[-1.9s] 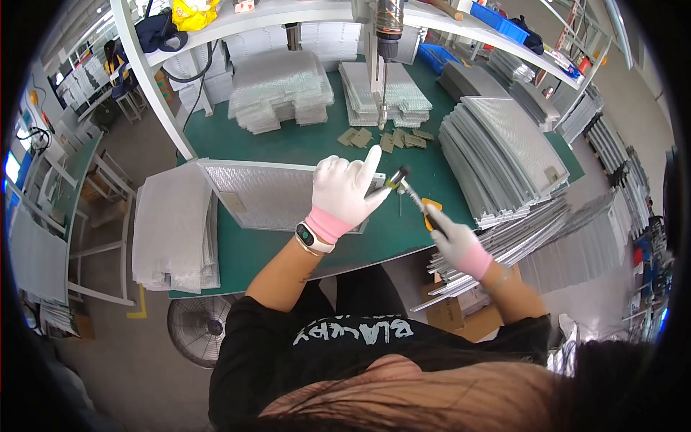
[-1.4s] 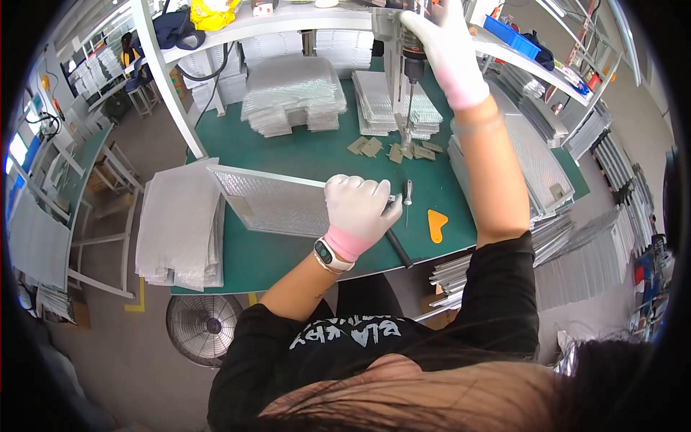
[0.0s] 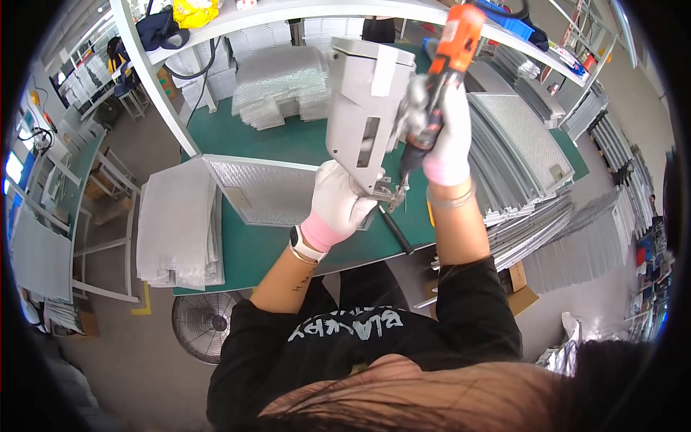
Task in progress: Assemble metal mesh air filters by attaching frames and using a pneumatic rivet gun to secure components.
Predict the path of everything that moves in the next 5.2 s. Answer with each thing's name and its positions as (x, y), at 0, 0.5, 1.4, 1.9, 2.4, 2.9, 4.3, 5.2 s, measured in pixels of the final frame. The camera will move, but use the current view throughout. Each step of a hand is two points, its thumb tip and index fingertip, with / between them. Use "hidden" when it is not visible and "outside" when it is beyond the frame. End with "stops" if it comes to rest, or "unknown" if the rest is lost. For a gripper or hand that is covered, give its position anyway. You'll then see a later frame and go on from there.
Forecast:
orange power driver with gray feeder: (437, 95) (469, 76) (447, 99) (462, 94) (451, 100) (460, 98) (445, 91) (440, 192)
left hand: (374, 197)/(378, 177) (371, 200)/(374, 183) (374, 201)/(375, 183) (376, 197)/(376, 180) (377, 196)/(376, 179) (378, 202)/(376, 185) (315, 270)/(310, 264) (418, 282)/(426, 270)
right hand: (457, 76)/(434, 54) (481, 61)/(458, 55) (465, 84)/(440, 66) (475, 77)/(451, 68) (476, 80)/(452, 64) (471, 83)/(449, 75) (465, 83)/(430, 50) (462, 201)/(410, 176)

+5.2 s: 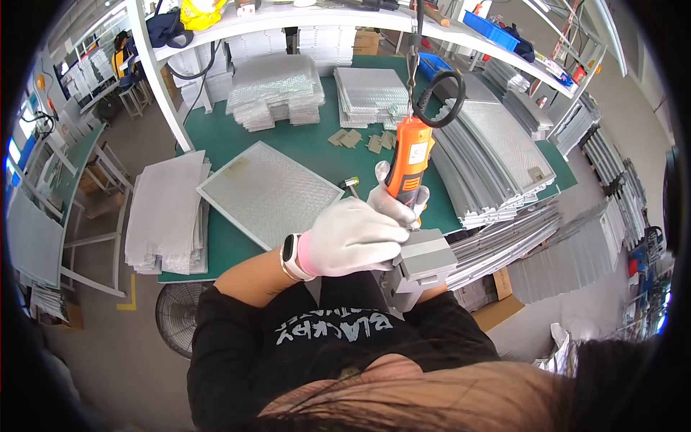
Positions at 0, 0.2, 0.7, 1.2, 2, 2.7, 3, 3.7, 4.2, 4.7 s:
orange power driver with gray feeder: (406, 178) (407, 178) (403, 182) (402, 182) (383, 169) (378, 166) (375, 160) (376, 176) (373, 174) (370, 172)
left hand: (386, 267)/(392, 251) (393, 261)/(394, 257) (395, 238)/(412, 239) (390, 284)/(424, 204) (391, 241)/(394, 173) (394, 231)/(388, 164) (386, 226)/(379, 162) (377, 241)/(377, 180) (370, 248)/(378, 213) (365, 237)/(360, 210)
right hand: (431, 191)/(378, 165) (433, 197)/(381, 170) (417, 183)/(370, 158) (430, 195)/(365, 169) (434, 219)/(435, 192) (369, 269)/(391, 249) (375, 273)/(409, 245) (365, 297)/(412, 232) (372, 280)/(408, 216) (386, 263)/(396, 248)

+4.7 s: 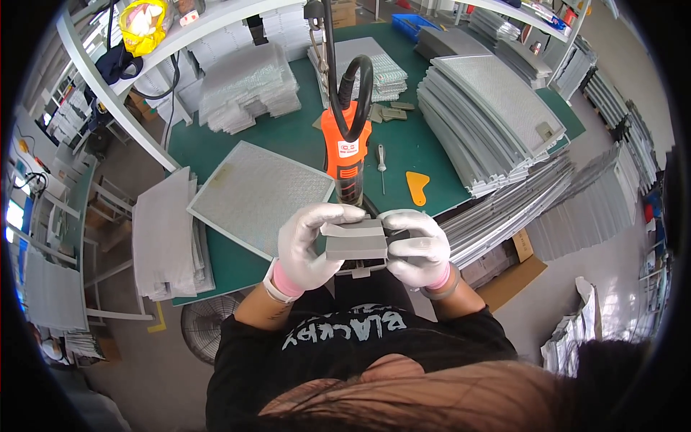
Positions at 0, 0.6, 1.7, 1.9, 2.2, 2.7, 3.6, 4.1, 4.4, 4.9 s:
orange power driver with gray feeder: (347, 164) (344, 169) (336, 170) (334, 173) (336, 174) (329, 181) (355, 179) (352, 179) (346, 175) (366, 84)
left hand: (352, 240)/(340, 213) (345, 244)/(335, 230) (345, 280)/(331, 242) (342, 281)/(332, 247) (342, 282)/(333, 247) (340, 285)/(330, 247) (342, 245)/(346, 238) (350, 262)/(349, 253) (345, 254)/(351, 248) (256, 199)/(257, 171)
right hand: (383, 261)/(390, 246) (397, 250)/(405, 249) (388, 244)/(394, 243) (380, 251)/(382, 249) (372, 256)/(370, 252) (365, 258)/(359, 194) (387, 258)/(374, 175) (389, 253)/(363, 178) (393, 207)/(357, 152) (336, 82)/(342, 48)

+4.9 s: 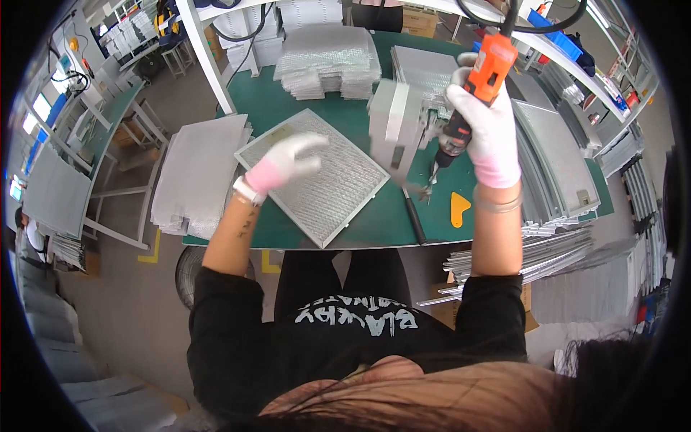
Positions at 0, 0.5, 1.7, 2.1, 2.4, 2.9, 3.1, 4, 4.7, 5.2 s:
framed metal mesh filter: (313, 176) (316, 172) (305, 160) (305, 156) (297, 154) hidden hidden (377, 206) (335, 233) (360, 252)
orange power driver with gray feeder: (472, 103) (501, 61) (464, 27) (449, 28) (417, 43) (379, 36) (370, 40) (386, 42) (452, 38) (440, 86)
left hand: (317, 166)/(326, 141) (332, 237)/(334, 233) (399, 166)/(391, 155) (402, 164)/(400, 151) (400, 166)/(397, 160) (402, 173)/(394, 165) (400, 171)/(388, 166) (388, 172)/(384, 163) (298, 305)/(305, 297) (349, 226)/(346, 220)
right hand: (449, 90)/(461, 63) (538, 21)/(501, 7) outside outside (439, 0)/(407, 1) (394, 5)/(362, 23) (395, 3)/(352, 15) (440, 31)/(367, 21) (519, 32)/(476, 13) (455, 59)/(428, 36)

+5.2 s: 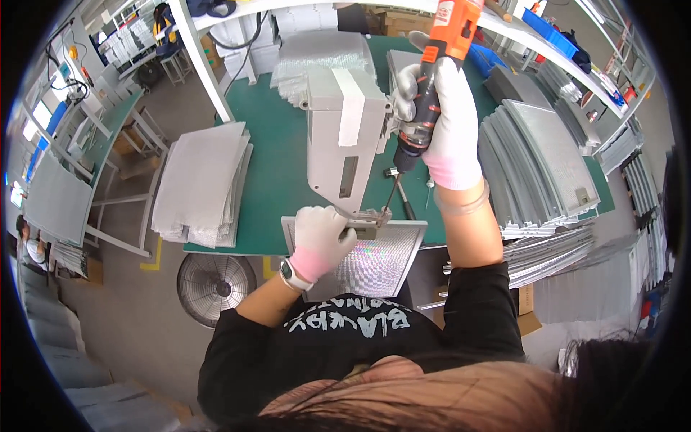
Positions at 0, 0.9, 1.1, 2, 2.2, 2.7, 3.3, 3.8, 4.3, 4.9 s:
framed metal mesh filter: (357, 257) (372, 273) (378, 276) (367, 267) (340, 244) (304, 187) (395, 242) (572, 151) (553, 154) (553, 154)
orange power driver with gray feeder: (430, 89) (415, 146) (414, 153) (451, 78) (448, 57) outside outside stops
fine notched mesh sheet: (199, 181) (199, 181) (199, 181) (199, 181) (199, 181) (199, 181) (199, 181) (203, 174) (307, 197) (322, 203)
left hand: (346, 232)/(343, 226) (368, 264)/(363, 249) (371, 267)/(370, 251) (359, 248)/(345, 244) (334, 199)/(319, 195) (278, 118)/(264, 125) (315, 219)/(314, 195) (195, 232)/(197, 218) (357, 254)/(346, 238) (310, 87)/(289, 80)
right hand: (441, 61)/(414, 38) (406, 143)/(385, 118) (411, 157)/(378, 133) (474, 58)/(423, 35) (459, 30)/(430, 32) (479, 1)/outside (469, 255)/(471, 208) (600, 205)/(596, 197) (411, 206)/(411, 192) (357, 218)/(353, 197)

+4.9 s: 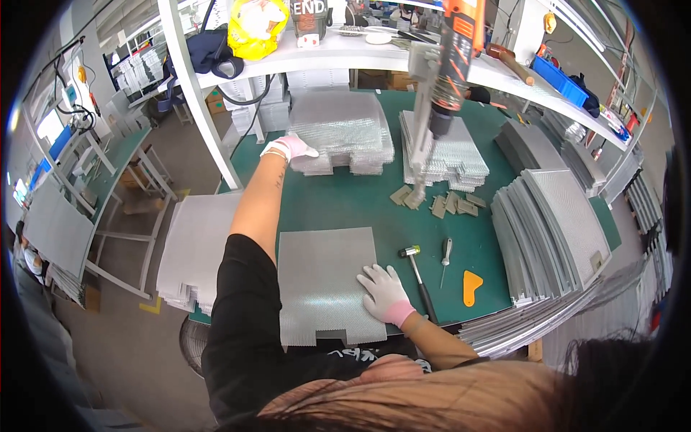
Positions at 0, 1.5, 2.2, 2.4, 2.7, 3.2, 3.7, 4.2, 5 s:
fine notched mesh sheet: (327, 285) (327, 285) (327, 285) (327, 285) (327, 285) (327, 285) (334, 289) (339, 278) (339, 278)
shiny coarse notched mesh sheet: (340, 121) (328, 115) (342, 130) (319, 178) (337, 283) (335, 285) (336, 285) (340, 275) (340, 275)
left hand: (317, 155)/(294, 144) (271, 120)/(268, 118) (260, 143)/(270, 145) (271, 232)/(260, 216) (300, 326)/(284, 309) (299, 325)/(282, 307) (299, 325)/(282, 307) (298, 320)/(294, 298) (305, 314)/(300, 291)
right hand: (367, 296)/(363, 275) (374, 125)/(386, 96) (399, 150)/(401, 125) (390, 229)/(394, 200) (388, 320)/(396, 297) (377, 323)/(387, 302) (377, 322)/(386, 301) (408, 225)/(415, 221) (445, 133)/(465, 132)

